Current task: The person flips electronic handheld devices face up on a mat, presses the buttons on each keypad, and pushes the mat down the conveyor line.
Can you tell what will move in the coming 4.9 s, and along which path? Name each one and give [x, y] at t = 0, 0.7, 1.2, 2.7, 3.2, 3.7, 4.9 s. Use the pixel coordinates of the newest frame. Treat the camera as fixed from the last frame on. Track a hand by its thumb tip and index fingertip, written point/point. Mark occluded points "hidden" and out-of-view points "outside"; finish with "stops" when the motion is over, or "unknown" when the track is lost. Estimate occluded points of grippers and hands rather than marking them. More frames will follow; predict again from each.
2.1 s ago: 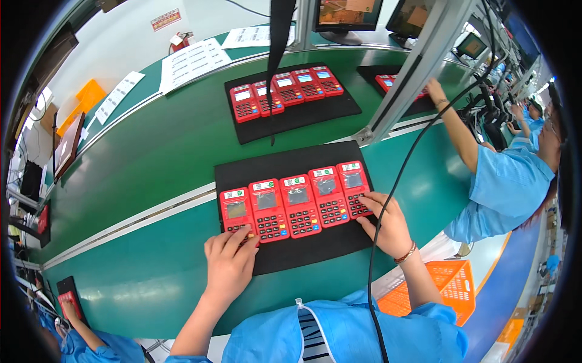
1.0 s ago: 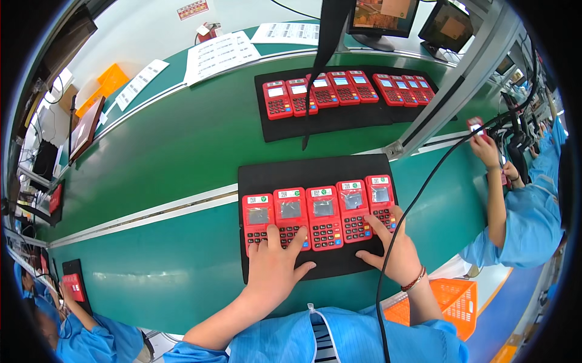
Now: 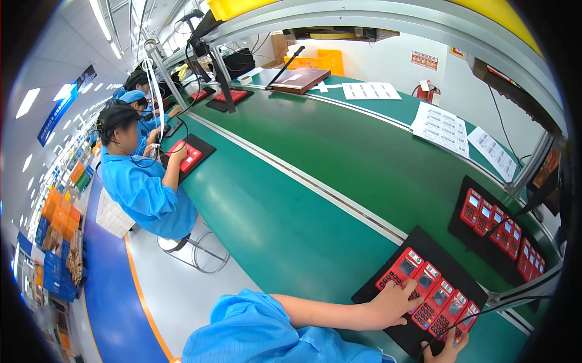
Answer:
left hand: [399, 323]/[421, 298] [400, 322]/[421, 297] [400, 323]/[420, 297] [394, 320]/[411, 297] [392, 319]/[410, 296] [385, 306]/[403, 292] [385, 305]/[403, 290]
right hand: [424, 344]/[452, 324] [424, 343]/[452, 324] [424, 344]/[451, 326] [415, 347]/[447, 329] [417, 342]/[443, 329] [408, 327]/[430, 316] [406, 324]/[429, 313]

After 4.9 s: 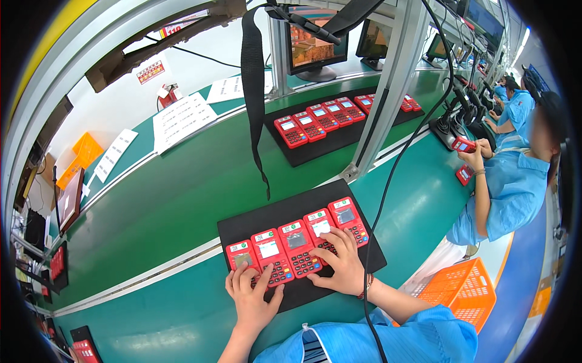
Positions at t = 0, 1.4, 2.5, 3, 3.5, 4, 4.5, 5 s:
right hand: [312, 276]/[312, 253] [313, 276]/[313, 253] [354, 241]/[364, 224] [356, 240]/[364, 224] [348, 243]/[358, 226] [349, 243]/[360, 225] [350, 242]/[361, 225] [351, 239]/[361, 218]

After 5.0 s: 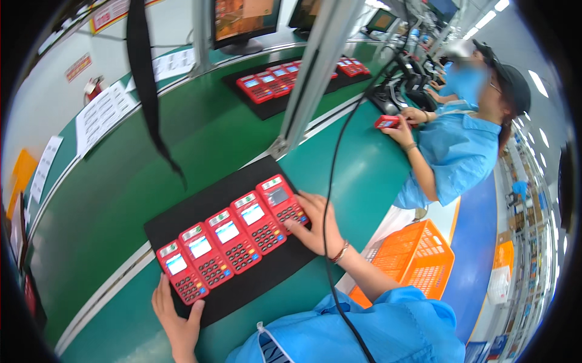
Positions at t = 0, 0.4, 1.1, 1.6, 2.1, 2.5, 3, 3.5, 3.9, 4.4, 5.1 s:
left hand: [200, 304]/[163, 278] [207, 309]/[166, 284] [193, 283]/[161, 260] [200, 280]/[167, 257] [194, 283]/[162, 260] [202, 284]/[165, 258] [204, 289]/[170, 259] [197, 282]/[171, 260] [207, 291]/[171, 260] [193, 281]/[166, 261] [246, 245]/[226, 218]
right hand: [289, 222]/[297, 196] [290, 209]/[285, 197] [287, 208]/[286, 189] [274, 223]/[270, 194] [252, 240]/[244, 209] [244, 250]/[234, 222] [229, 272]/[212, 240] [223, 263]/[212, 241] [226, 274]/[211, 246] [273, 211]/[274, 189] [268, 224]/[266, 191]

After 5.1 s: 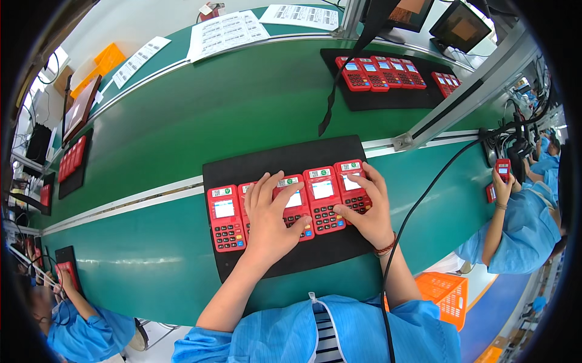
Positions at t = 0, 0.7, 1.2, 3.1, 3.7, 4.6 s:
black mat carrying five red terminals: [293, 209] [293, 209] [293, 209] [293, 209] [295, 207] [312, 116]
black mat with white specks: [67, 274] [67, 274] [67, 274] [67, 274] [67, 274] [160, 248]
red handheld keypad terminal: hidden hidden hidden hidden [210, 294] [186, 257]
left hand: [304, 220]/[298, 185] [301, 236]/[300, 188] [295, 222]/[299, 188] [293, 239]/[297, 212] [268, 265]/[267, 253] [115, 243]/[108, 237]
right hand: [335, 210]/[349, 177] [332, 229]/[344, 180] [332, 213]/[348, 175] [353, 213]/[357, 189] [370, 230]/[372, 215] [329, 158]/[335, 141]

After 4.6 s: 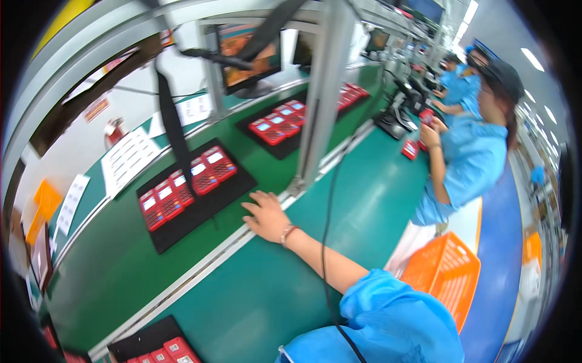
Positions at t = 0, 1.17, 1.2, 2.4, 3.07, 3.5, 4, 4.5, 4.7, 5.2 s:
black mat with white specks: [155, 349] [255, 274] [245, 279] stops
red handheld keypad terminal: hidden [209, 309] [207, 308] [197, 316] [198, 312] [196, 311] stops
red handheld keypad terminal: [279, 256] [279, 256] [279, 256] [271, 257] [265, 270] stops
red handheld keypad terminal: [182, 352] [296, 235] [296, 235] [296, 235] [287, 237] [292, 242] [287, 251] stops
left hand: [114, 355]/[106, 351] [231, 326]/[212, 306] [228, 324]/[209, 305] [211, 323]/[179, 306] [228, 328]/[197, 307] [233, 326]/[204, 311] [232, 325]/[202, 309] [223, 328]/[217, 320] [226, 331]/[219, 319] [246, 329]/[223, 307]
right hand: [246, 219]/[244, 204] [261, 299]/[256, 276] [253, 308]/[245, 286] [267, 284]/[256, 269] [291, 256]/[289, 233] [309, 243]/[304, 231] [293, 286]/[291, 246] [294, 288]/[293, 248] [307, 280]/[300, 252] [309, 278]/[293, 255]

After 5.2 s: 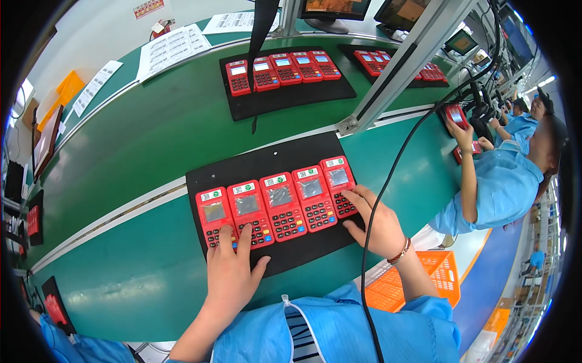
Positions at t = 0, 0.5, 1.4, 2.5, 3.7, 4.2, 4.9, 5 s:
right hand: [349, 224]/[345, 193] [330, 250]/[330, 203] [323, 242]/[323, 202] [321, 242]/[322, 203] [320, 240]/[322, 200] [321, 241]/[322, 201] [323, 240]/[327, 203] [316, 239]/[320, 204]

